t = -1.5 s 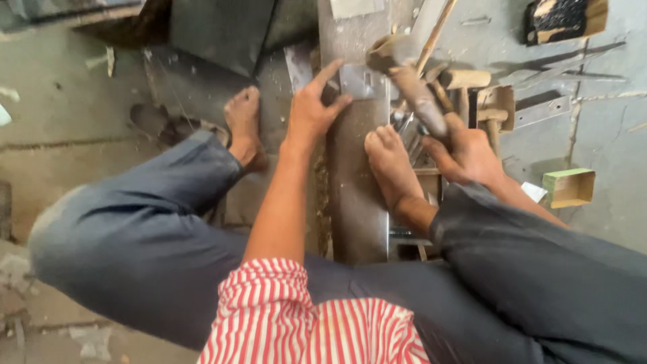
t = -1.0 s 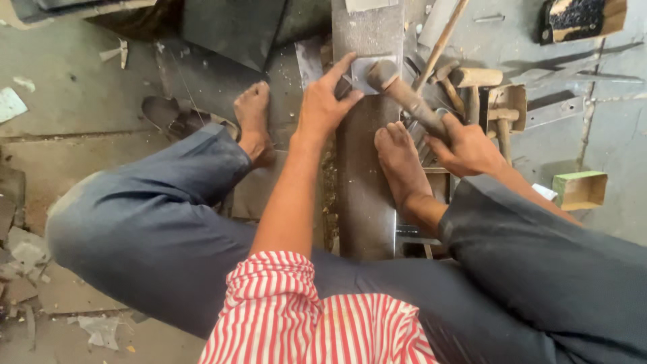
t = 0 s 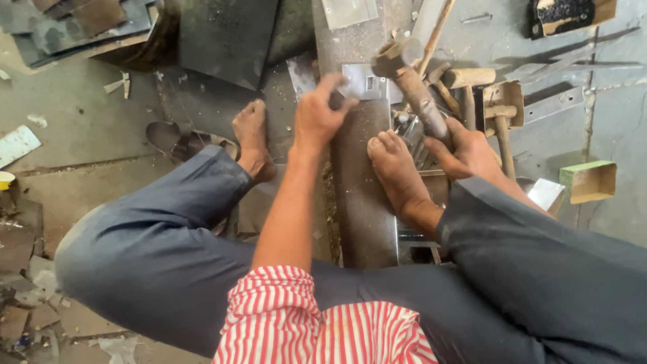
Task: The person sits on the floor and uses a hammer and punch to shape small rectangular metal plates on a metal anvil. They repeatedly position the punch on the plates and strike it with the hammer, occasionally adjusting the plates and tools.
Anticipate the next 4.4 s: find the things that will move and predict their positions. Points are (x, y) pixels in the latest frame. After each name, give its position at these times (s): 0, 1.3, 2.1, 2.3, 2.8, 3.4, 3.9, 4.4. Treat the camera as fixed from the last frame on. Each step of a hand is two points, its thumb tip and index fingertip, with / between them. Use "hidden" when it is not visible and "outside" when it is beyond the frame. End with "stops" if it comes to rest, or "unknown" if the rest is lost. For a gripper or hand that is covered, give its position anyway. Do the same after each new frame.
steel-headed hammer with wooden handle: (414, 89) (442, 77) (445, 92) (447, 91) (445, 83) (488, 95) outside (608, 90)
steel bar punch: hidden (330, 35) (296, 75) (316, 80) (339, 80) (345, 78) (348, 70) (340, 70)
small slotted metal plate: (363, 82) outside outside outside hidden hidden hidden hidden
small slotted metal plate: (350, 12) (367, 20) (370, 99) stops
left hand: (355, 98)/(343, 76) (353, 57)/(338, 16) (301, 77)/(286, 62) (323, 81)/(312, 63) (347, 83)/(340, 70) (357, 77)/(350, 68) (359, 81)/(346, 57) (359, 76)/(346, 59)
right hand: (431, 142)/(437, 132) (443, 132)/(443, 137) (449, 160)/(457, 154) (447, 155)/(454, 147) (448, 148)/(452, 142) (406, 105)/(405, 109) (384, 109)/(381, 120) (389, 114)/(384, 127)

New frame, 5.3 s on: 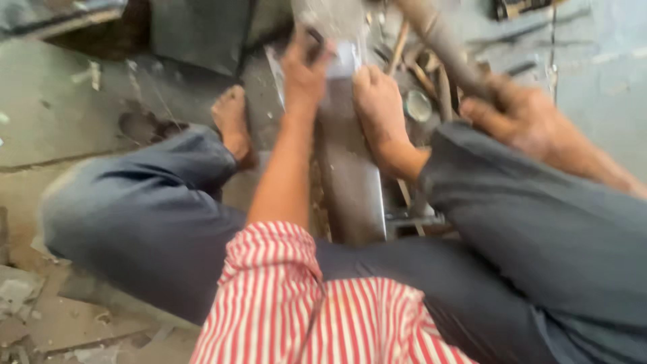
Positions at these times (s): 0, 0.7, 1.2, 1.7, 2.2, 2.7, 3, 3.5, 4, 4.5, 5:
steel-headed hammer with wooden handle: (435, 35) (396, 72) (442, 56) (489, 39) (529, 36) (579, 32) (519, 43) (442, 58) (467, 37) (463, 38) (459, 38)
steel bar punch: (314, 40) (333, 62) (329, 57) (328, 49) (343, 49) (315, 49) (329, 42) (311, 30) (332, 30) (339, 39) (347, 30)
left hand: (333, 53)/(318, 36) (338, 62)/(329, 40) (338, 65)/(331, 47) (340, 61)/(333, 47) (348, 59)/(343, 38) (332, 46)/(324, 33) (339, 49)/(330, 31) (317, 30)/(309, 11) (338, 43)/(336, 25) (344, 47)/(341, 29) (346, 45)/(340, 17)
right hand: (367, 78)/(365, 88) (375, 71)/(373, 80) (362, 96)/(362, 89) (372, 92)/(371, 88) (369, 73)/(367, 81) (368, 70)/(362, 87) (365, 71)/(359, 86) (369, 74)/(365, 91) (372, 71)/(367, 87) (375, 74)/(368, 89) (475, 103)/(485, 116)

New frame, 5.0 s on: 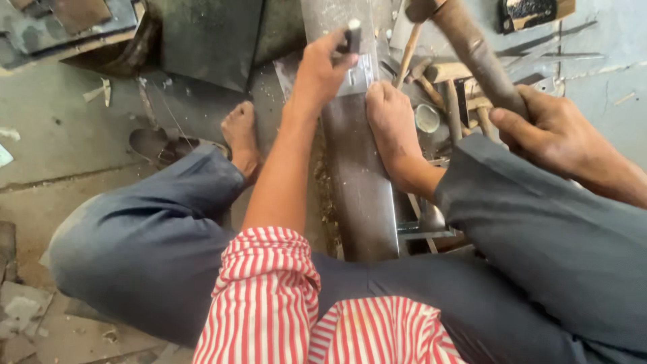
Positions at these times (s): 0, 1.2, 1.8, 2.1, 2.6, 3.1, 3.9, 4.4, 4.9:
steel-headed hammer with wooden handle: (470, 45) (446, 59) (504, 59) (496, 57) (483, 49) (469, 41) (443, 71) (447, 84) (452, 97)
steel bar punch: (353, 36) (369, 45) (336, 29) (336, 30) (347, 35) (325, 33) (338, 51) (347, 57) (368, 61)
left hand: (352, 52)/(346, 23) (364, 57)/(365, 29) (351, 42)/(335, 29) (353, 47)/(338, 27) (356, 53)/(342, 26) (346, 46)/(333, 29) (351, 56)/(338, 39) (356, 62)/(346, 38) (360, 70)/(358, 48)
right hand: (488, 113)/(497, 124) (378, 78)/(377, 87) (382, 93)/(381, 87) (382, 92)/(381, 87) (376, 89)/(375, 88) (379, 82)/(376, 97) (381, 77)/(374, 88) (377, 80)/(371, 93) (371, 85)/(371, 84)

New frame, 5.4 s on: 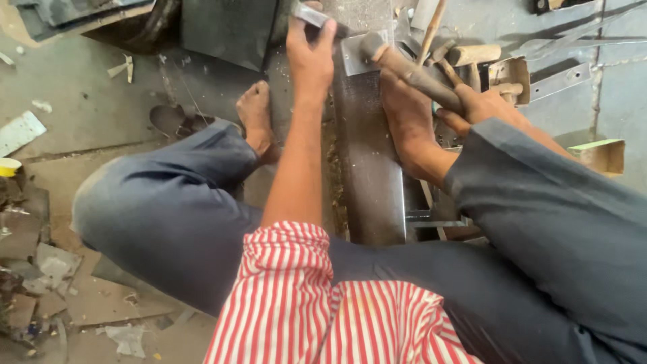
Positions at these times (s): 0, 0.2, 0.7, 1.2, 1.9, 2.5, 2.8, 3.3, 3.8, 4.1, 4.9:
steel-headed hammer with wooden handle: (406, 71) (435, 42) (518, 19) (532, 84) (545, 10) (616, 51) (446, 61) (449, 78) (463, 91) (456, 68) (450, 46)
steel bar punch: (311, 15) (337, 31) (350, 41) (369, 52) (375, 28) (376, 42) (336, 11) (340, 39) (343, 62) (345, 73) hidden
small slotted metal plate: (361, 55) (361, 55) (361, 55) (361, 55) (361, 55) (361, 55) (361, 55) (361, 55) (371, 83) (348, 56) (349, 38)
left hand: (330, 20)/(319, 5) (351, 40)/(340, 20) (362, 55)/(356, 37) (366, 63)/(362, 40) (376, 45)/(372, 18) (376, 54)/(378, 30) (354, 25)/(342, 7) (383, 77)/(366, 66) (360, 91)/(350, 70) (354, 86)/(346, 83) (349, 76)/(330, 40)
right hand: (434, 116)/(443, 107) (468, 106)/(477, 102) (398, 70)/(401, 80) (381, 75)/(377, 79) (542, 72)/(543, 82) (386, 77)/(385, 80) (390, 69)/(385, 79) (384, 86)/(380, 83) (400, 104)/(397, 111) (415, 121)/(416, 122) (439, 86)/(437, 71)

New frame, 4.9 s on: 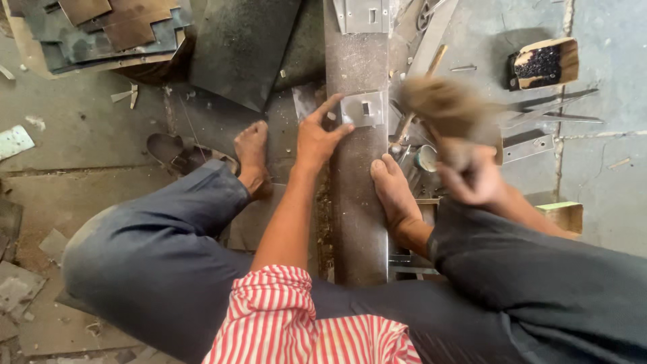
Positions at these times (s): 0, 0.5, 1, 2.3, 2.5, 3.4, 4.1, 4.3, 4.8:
steel-headed hammer with wooden handle: (450, 126) (396, 119) (402, 126) (407, 125) (402, 129) (449, 155) (409, 199) stops
small slotted metal plate: (362, 109) (356, 109) (359, 107) (368, 95) (369, 101) (427, 93) (431, 24) (434, 32) (404, 37)
stack of small metal plates: (359, 18) (359, 18) (359, 18) (359, 18) (359, 18) (359, 18) (359, 18) (372, 47) (355, 47)
left hand: (353, 130)/(339, 96) (353, 128)/(336, 86) (351, 126)/(333, 83) (353, 127)/(347, 91) (353, 127)/(347, 91) (382, 128)/(376, 98) (365, 45)/(361, 27) (364, 57)/(353, 23) (352, 55)/(337, 25)
right hand: (437, 160)/(437, 145) (417, 166)/(427, 155) (414, 162)/(424, 152) (425, 172)/(434, 161) (423, 173)/(434, 163) (425, 175)/(443, 156) (406, 213)/(411, 199) (433, 200)/(443, 193) (472, 185)/(487, 192)

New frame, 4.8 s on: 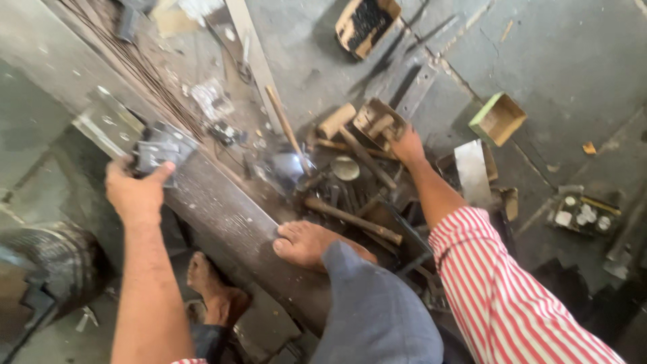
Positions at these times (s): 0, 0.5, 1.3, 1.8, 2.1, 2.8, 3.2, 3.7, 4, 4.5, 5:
small slotted metal plate: (160, 158) (141, 150) (232, 238) (229, 262) (233, 252) (232, 249) (243, 254) (172, 255) (166, 215) (184, 173) (191, 178)
stack of small metal plates: (170, 150) (147, 149) (237, 234) stops
long flat metal bar with holes: (416, 93) (409, 94) (400, 96) (384, 106) (398, 104) (399, 109) (393, 108) (194, 166) (154, 171) (166, 168) (177, 168)
left hand: (169, 166)/(132, 158) (156, 165)/(130, 159) (230, 251)/(217, 240) (232, 263)/(214, 253) (234, 254)/(209, 238) (232, 253)/(208, 238) (231, 259)/(223, 253) (159, 265)/(151, 265) (156, 230)/(150, 228) (173, 183)/(160, 185) (176, 210)/(164, 207)
right hand: (384, 132)/(404, 124) (374, 125)/(389, 106) (391, 123)/(407, 110) (394, 122)/(403, 112) (385, 126)/(409, 120) (389, 140)/(410, 134) (400, 120)/(400, 122) (235, 196)/(234, 160) (189, 216)/(181, 168) (201, 182)/(206, 173) (291, 142)/(293, 139)

